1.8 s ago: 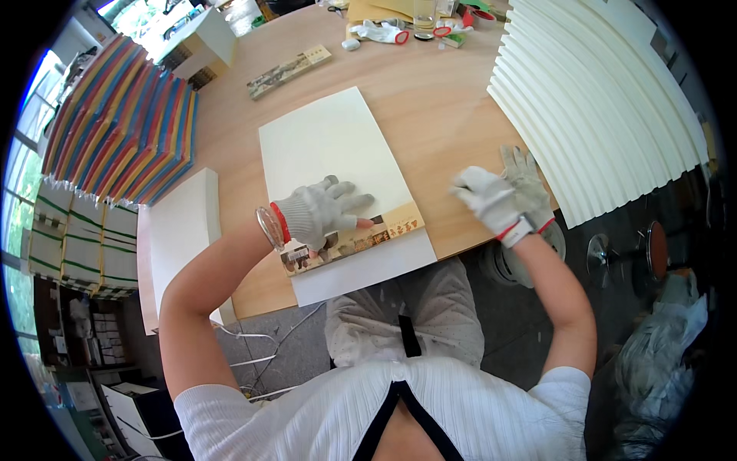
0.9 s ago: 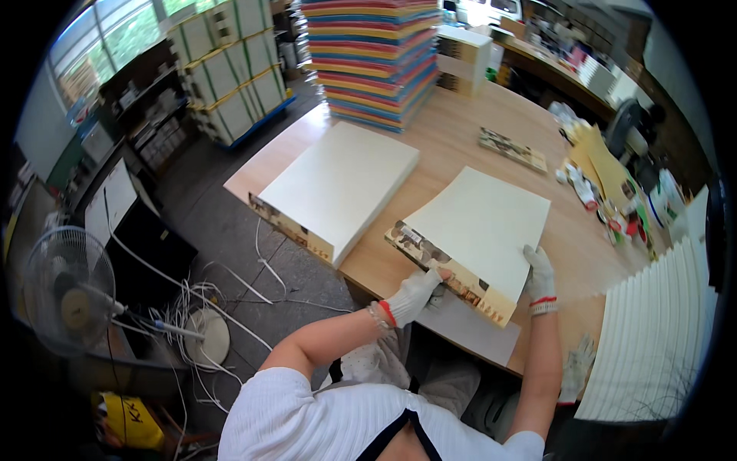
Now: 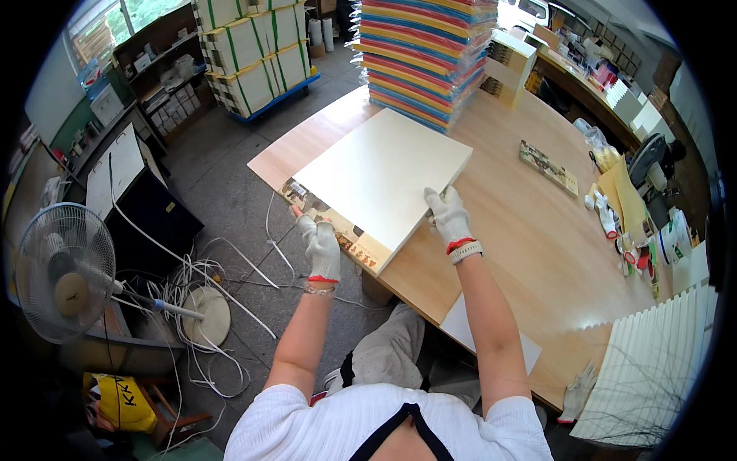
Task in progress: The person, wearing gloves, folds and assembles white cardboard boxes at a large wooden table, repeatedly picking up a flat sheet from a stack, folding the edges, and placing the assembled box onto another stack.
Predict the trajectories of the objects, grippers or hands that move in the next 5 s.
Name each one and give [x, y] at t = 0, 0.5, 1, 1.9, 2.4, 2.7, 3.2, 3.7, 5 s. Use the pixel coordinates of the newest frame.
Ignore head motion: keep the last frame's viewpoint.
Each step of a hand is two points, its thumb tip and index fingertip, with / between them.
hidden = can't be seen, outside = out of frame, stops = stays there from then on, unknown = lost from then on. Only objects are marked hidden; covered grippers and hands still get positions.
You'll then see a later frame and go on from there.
cream paper pad with printed strip: [380, 184] [381, 182] [387, 169] stops
cream paper pad with printed strip: hidden hidden hidden hidden [646, 335] [549, 288] [528, 275] [532, 278] [545, 280]
left hand: [324, 222]/[298, 207] [321, 214]/[295, 203] [597, 243]/[603, 222] unknown
right hand: [425, 189]/[432, 196] [430, 194]/[436, 199] [573, 351]/[570, 347] [570, 350]/[571, 345] [614, 379]/[616, 370] [565, 330]/[557, 329] [544, 315]/[540, 312] [545, 319]/[541, 319] [538, 342]/[531, 337]

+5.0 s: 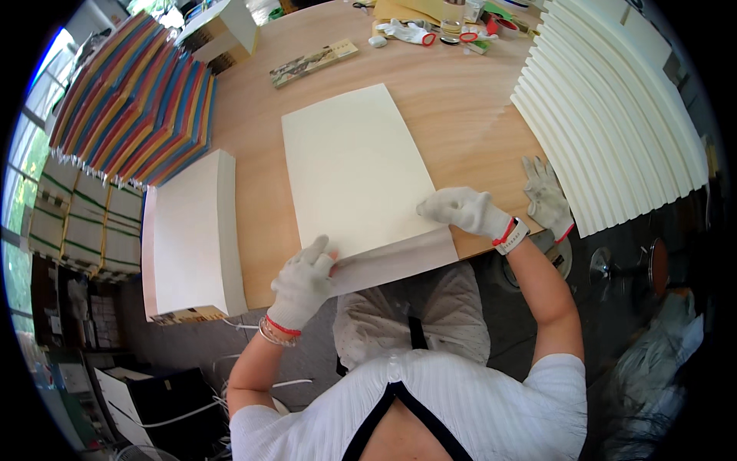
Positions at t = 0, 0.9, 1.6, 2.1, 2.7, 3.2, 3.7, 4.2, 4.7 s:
cream paper pad with printed strip: [355, 171] [347, 172] [362, 166] [363, 169] [315, 187] [152, 260] [184, 260] [185, 250] [193, 239]
left hand: [331, 267]/[330, 246] [337, 233]/[383, 219] [341, 233]/[396, 228] [335, 236]/[351, 203] [317, 228]/[326, 239] [174, 315]/[155, 323] [190, 309]/[176, 319] [181, 310]/[158, 323] [152, 241]/[156, 251]
right hand: [430, 214]/[424, 212] [399, 227]/[401, 223] [381, 241]/[385, 241] [419, 175]/[428, 182] [388, 134]/[380, 138] [210, 195]/[211, 185] [219, 215]/[238, 202] [224, 215]/[239, 196] [212, 226]/[232, 212]

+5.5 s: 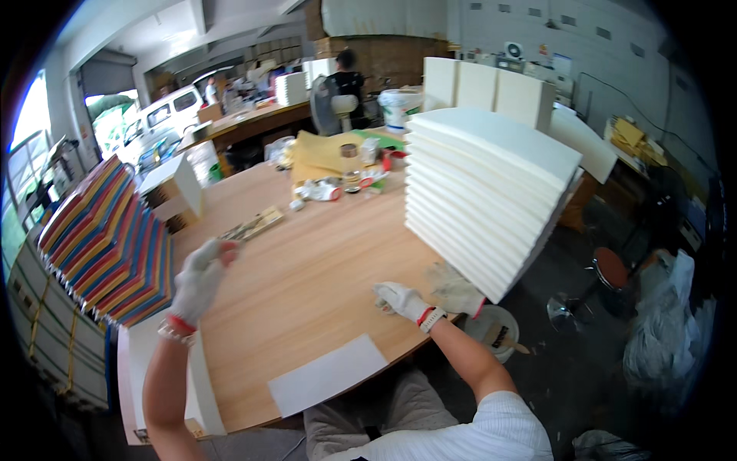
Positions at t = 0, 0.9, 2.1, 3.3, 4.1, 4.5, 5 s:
cream paper pad with printed strip: [501, 136] [481, 127] [300, 317] [290, 320] [286, 318] stops
left hand: [227, 258]/[231, 250] [525, 143]/[506, 137] [253, 344]/[252, 339] [275, 413]/[256, 392] [294, 406]/[283, 367] [271, 382]/[269, 383] [272, 368]/[275, 329]
right hand: [375, 290]/[371, 294] [396, 285]/[391, 286] [341, 309]/[342, 311] [337, 310]/[342, 311] [340, 334]/[343, 335] [341, 347]/[343, 340] [338, 332]/[344, 327]

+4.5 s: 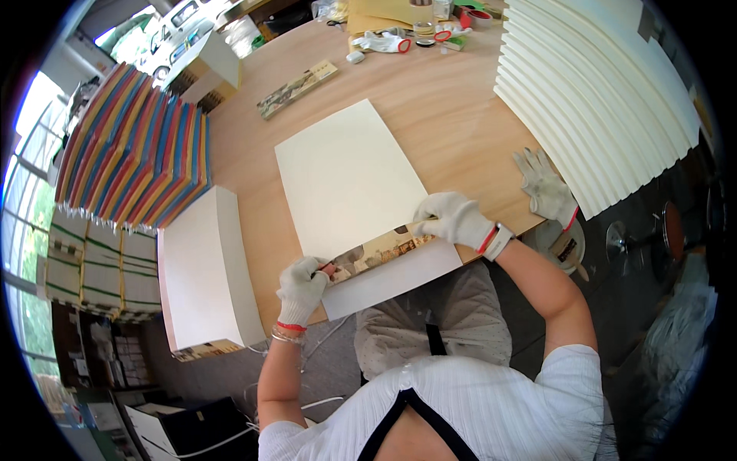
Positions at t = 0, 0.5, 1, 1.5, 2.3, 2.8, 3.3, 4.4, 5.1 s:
cream paper pad with printed strip: [349, 190] [351, 188] [350, 181] [356, 189] [339, 189] [198, 259] [207, 277] [195, 270] [195, 270]
cream paper pad with printed strip: hidden hidden hidden hidden [614, 31] [614, 31] [614, 31] [614, 31] [633, 38]
left hand: [327, 268]/[325, 268] [330, 250]/[337, 203] [352, 245]/[400, 232] [340, 257]/[398, 235] [342, 248]/[349, 261] [208, 341]/[185, 338] [202, 336]/[189, 349] [361, 300]/[365, 280] [634, 23]/[645, 67]
right hand: [416, 231]/[419, 221] [415, 210]/[422, 204] [327, 293]/[327, 292] [502, 186]/[504, 182] [393, 146]/[387, 154] [246, 206]/[240, 194] [220, 241]/[238, 227] [428, 177]/[416, 170] [500, 182]/[492, 173]

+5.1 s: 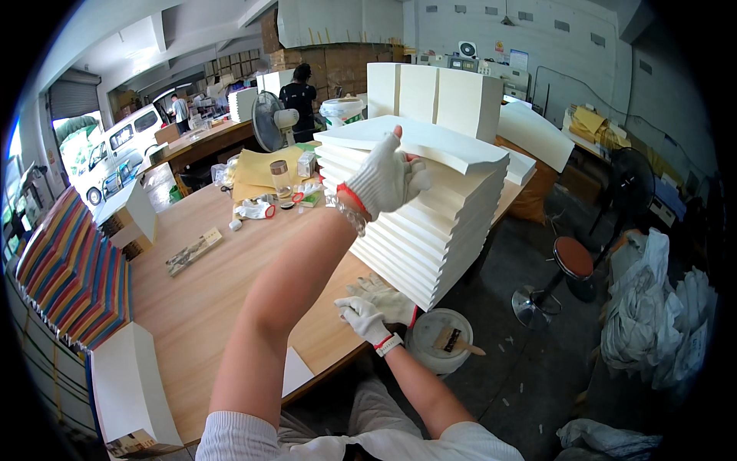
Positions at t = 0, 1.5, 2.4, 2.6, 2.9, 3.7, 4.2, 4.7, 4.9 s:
cream paper pad with printed strip: [415, 138] [238, 334] [237, 337] [237, 337] [237, 337] [230, 335] [231, 336] [231, 329] [232, 329]
left hand: [397, 129]/[418, 161] [201, 363]/[203, 366] [234, 425]/[213, 406] [230, 427]/[209, 406] [231, 426]/[209, 405] [231, 407]/[226, 392] [222, 394]/[214, 391] [237, 376]/[268, 362] [238, 377]/[269, 359]
right hand: [344, 309]/[336, 304] [273, 320]/[279, 322] [274, 322]/[281, 321] [273, 324]/[280, 321] [274, 325]/[282, 322] [278, 351]/[279, 353] [278, 356]/[281, 350] [233, 405]/[234, 405] [225, 411]/[224, 411]

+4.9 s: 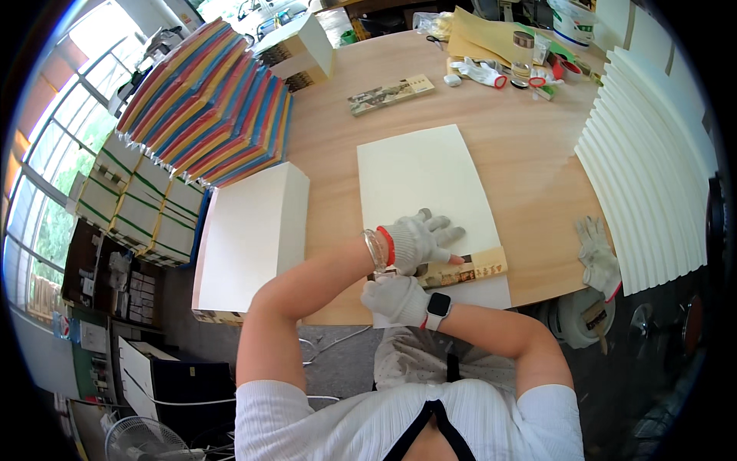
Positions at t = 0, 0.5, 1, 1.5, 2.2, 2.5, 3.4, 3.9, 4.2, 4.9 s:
cream paper pad with printed strip: [424, 202] [436, 213] [416, 209] [374, 219] [228, 275] [230, 275] [234, 255] [242, 244] stops
left hand: [413, 265]/[461, 259] [399, 275]/[453, 265] [419, 293]/[434, 289] [370, 269]/[380, 279] [234, 307]/[215, 317] [231, 303]/[213, 312] [205, 333]/[203, 315] [184, 335]/[181, 325] [185, 264]/[171, 217] [697, 168]/[694, 145]
right hand: [376, 299]/[375, 299] [541, 248]/[541, 242] [474, 212]/[476, 222] [440, 176]/[431, 168] [275, 213]/[281, 205] [276, 215]/[287, 210] [297, 149]/[289, 163] [377, 144]/[368, 160] [529, 206]/[522, 216] [550, 219]/[541, 230]

